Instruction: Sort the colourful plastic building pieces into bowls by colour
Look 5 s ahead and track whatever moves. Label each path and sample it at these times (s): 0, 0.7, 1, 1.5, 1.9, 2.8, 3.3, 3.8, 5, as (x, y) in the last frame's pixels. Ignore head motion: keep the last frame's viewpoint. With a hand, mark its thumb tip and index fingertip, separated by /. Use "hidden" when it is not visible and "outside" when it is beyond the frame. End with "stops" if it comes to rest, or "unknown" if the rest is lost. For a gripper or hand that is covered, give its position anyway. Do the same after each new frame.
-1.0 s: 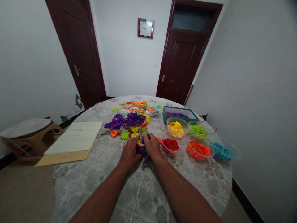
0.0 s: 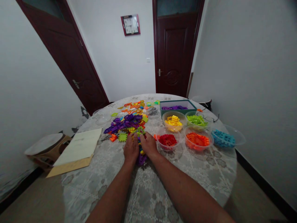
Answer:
bunch of mixed-colour building pieces: (140, 141) (134, 136) (127, 136) (118, 139) (121, 139) (125, 138) (129, 141) (131, 141) (132, 141)
red gear piece: hidden hidden hidden hidden hidden hidden (132, 131) (138, 129) (172, 129)
right hand: (142, 135)/(141, 137) (137, 136)/(133, 137) (129, 138)/(126, 134) (117, 138)/(113, 128) (125, 130)/(121, 124) (133, 129)/(130, 128) (134, 133)/(133, 132) (137, 130)/(140, 130) (174, 127)/(172, 124)

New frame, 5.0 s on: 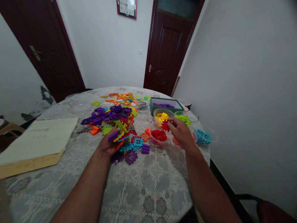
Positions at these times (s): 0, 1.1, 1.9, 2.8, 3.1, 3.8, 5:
bunch of mixed-colour building pieces: (120, 135) hidden (121, 135) (124, 143) (123, 140) (123, 138) (121, 138)
red square frame piece: hidden (132, 132) (162, 128) hidden hidden hidden hidden
yellow building piece: hidden hidden hidden (131, 133) (139, 128) (160, 123) hidden
lime green gear piece: hidden hidden hidden (126, 128) (126, 128) (127, 129) (155, 119)
right hand: (169, 124)/(166, 120) (135, 131)/(129, 129) (169, 122)/(166, 124) (136, 136)/(131, 133) (144, 129)/(140, 127) (160, 123)/(155, 117) (161, 124)/(155, 119)

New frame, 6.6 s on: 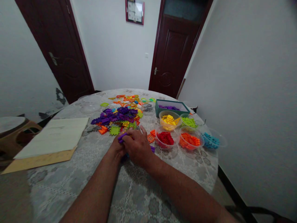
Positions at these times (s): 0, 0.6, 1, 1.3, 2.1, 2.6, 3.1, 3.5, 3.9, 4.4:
bunch of mixed-colour building pieces: (126, 134) (125, 133) (125, 132) (125, 132) (122, 132) (126, 134) (131, 137) stops
purple ribbed block: (122, 139) (166, 107) hidden hidden hidden hidden hidden hidden hidden hidden
red flat building piece: hidden hidden hidden hidden hidden hidden (134, 135) (134, 135) (142, 132) hidden
yellow flat building piece: hidden hidden hidden hidden hidden hidden (128, 135) (127, 134) (125, 134) (163, 124)
left hand: (131, 132)/(131, 129) (124, 126)/(124, 126) (122, 126)/(123, 125) (122, 126)/(124, 125) (119, 126)/(120, 124) (122, 126)/(123, 125) (130, 127)/(129, 128) (130, 128)/(132, 129) stops
right hand: (124, 142)/(121, 141) (169, 104)/(168, 101) (157, 143)/(157, 136) (159, 140)/(158, 136) (132, 142)/(133, 136) (140, 138)/(136, 133) (140, 138)/(136, 132) (140, 141)/(137, 139) (146, 134)/(144, 132) (163, 127)/(160, 122)

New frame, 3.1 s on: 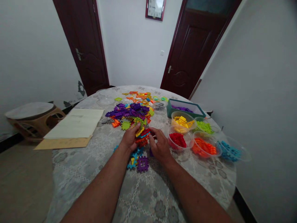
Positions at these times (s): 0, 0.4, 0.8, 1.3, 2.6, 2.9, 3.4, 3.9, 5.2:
bunch of mixed-colour building pieces: (142, 133) (141, 135) (142, 135) (142, 134) (142, 132) (142, 132) (143, 134) (145, 135) (147, 138)
red flat building piece: (145, 131) (146, 132) (154, 130) hidden hidden hidden hidden hidden hidden
yellow flat building piece: (139, 131) (138, 130) (136, 129) (177, 125) hidden hidden hidden hidden hidden
blue square frame piece: (145, 136) (141, 136) (142, 133) (144, 134) (193, 125) (229, 134) (226, 143) hidden hidden
lime green building piece: hidden hidden hidden hidden hidden hidden (146, 122) (147, 123) (202, 124)
left hand: (142, 124)/(141, 124) (141, 124)/(143, 125) (139, 124)/(141, 125) (139, 124)/(142, 125) (142, 124)/(142, 123) (143, 124)/(144, 123) (143, 127)/(146, 125) (147, 127)/(147, 128) (145, 123)/(150, 129)
right hand: (151, 136)/(148, 129) (151, 139)/(148, 136) (158, 133)/(157, 130) (177, 128)/(173, 122) (199, 131)/(194, 127) (238, 141)/(230, 135) (226, 150)/(223, 146) (229, 149)/(225, 146) (207, 118)/(206, 115)

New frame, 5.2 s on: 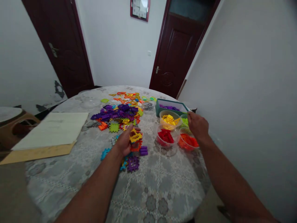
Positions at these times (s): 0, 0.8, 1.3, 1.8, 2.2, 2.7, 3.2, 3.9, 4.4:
bunch of mixed-colour building pieces: (136, 139) (136, 141) (135, 142) (137, 146) (137, 146) (137, 144) hidden hidden hidden
yellow square frame piece: (135, 136) (137, 137) (171, 116) hidden hidden hidden hidden hidden hidden
yellow square frame piece: hidden (134, 138) (134, 136) (137, 139) (163, 115) hidden hidden hidden hidden
blue square frame piece: hidden (136, 143) (136, 143) (138, 147) (137, 142) (137, 140) (148, 134) (204, 134) hidden
orange square frame piece: (136, 147) (135, 149) (135, 149) (136, 154) (136, 151) (136, 149) (137, 146) (137, 143) (136, 144)
left hand: (133, 124)/(138, 130) (134, 125)/(138, 131) (132, 123)/(141, 128) (137, 126)/(142, 135) (133, 124)/(142, 129) (132, 123)/(142, 128) (131, 123)/(142, 126) (128, 122)/(139, 126) (127, 122)/(138, 127)
right hand: (189, 116)/(188, 113) (145, 139)/(140, 136) (176, 112)/(175, 107) (141, 134)/(135, 133) (167, 114)/(165, 112) (148, 138)/(143, 131) (154, 139)/(148, 135) (210, 134)/(205, 129) (162, 153)/(154, 145)

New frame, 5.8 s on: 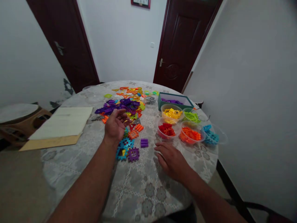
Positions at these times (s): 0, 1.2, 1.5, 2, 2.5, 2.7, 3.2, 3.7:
purple ribbed block: (144, 143) (135, 138) (133, 138) hidden hidden hidden hidden hidden
bunch of blue, purple and yellow pieces: (128, 151) (129, 136) (129, 136) (129, 139) (128, 139) (128, 140) (129, 138) (131, 142)
left hand: (116, 108)/(124, 111) (129, 142)/(125, 125) (125, 140)/(125, 123) (132, 132)/(123, 122) (132, 131)/(127, 124) (133, 131)/(127, 128) (132, 137)/(130, 126) (131, 151)/(134, 135)
right hand: (159, 155)/(153, 150) (135, 144)/(135, 136) (133, 143)/(135, 138) (134, 144)/(136, 139) (134, 144)/(135, 139) (135, 144)/(136, 141) (135, 144)/(133, 140) (136, 144)/(133, 137)

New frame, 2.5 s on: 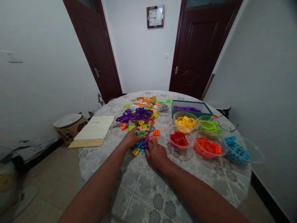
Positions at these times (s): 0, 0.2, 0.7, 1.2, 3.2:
bunch of blue, purple and yellow pieces: (141, 145) (141, 145) (142, 144) (143, 148) (146, 139)
left hand: (145, 137)/(141, 130) (146, 137)/(141, 134) (144, 143)/(143, 133) (143, 156)/(147, 142) (148, 143)/(144, 137)
right hand: (146, 150)/(148, 146) (147, 150)/(148, 147) (147, 150)/(146, 146) (148, 151)/(145, 143) (149, 140)/(147, 138)

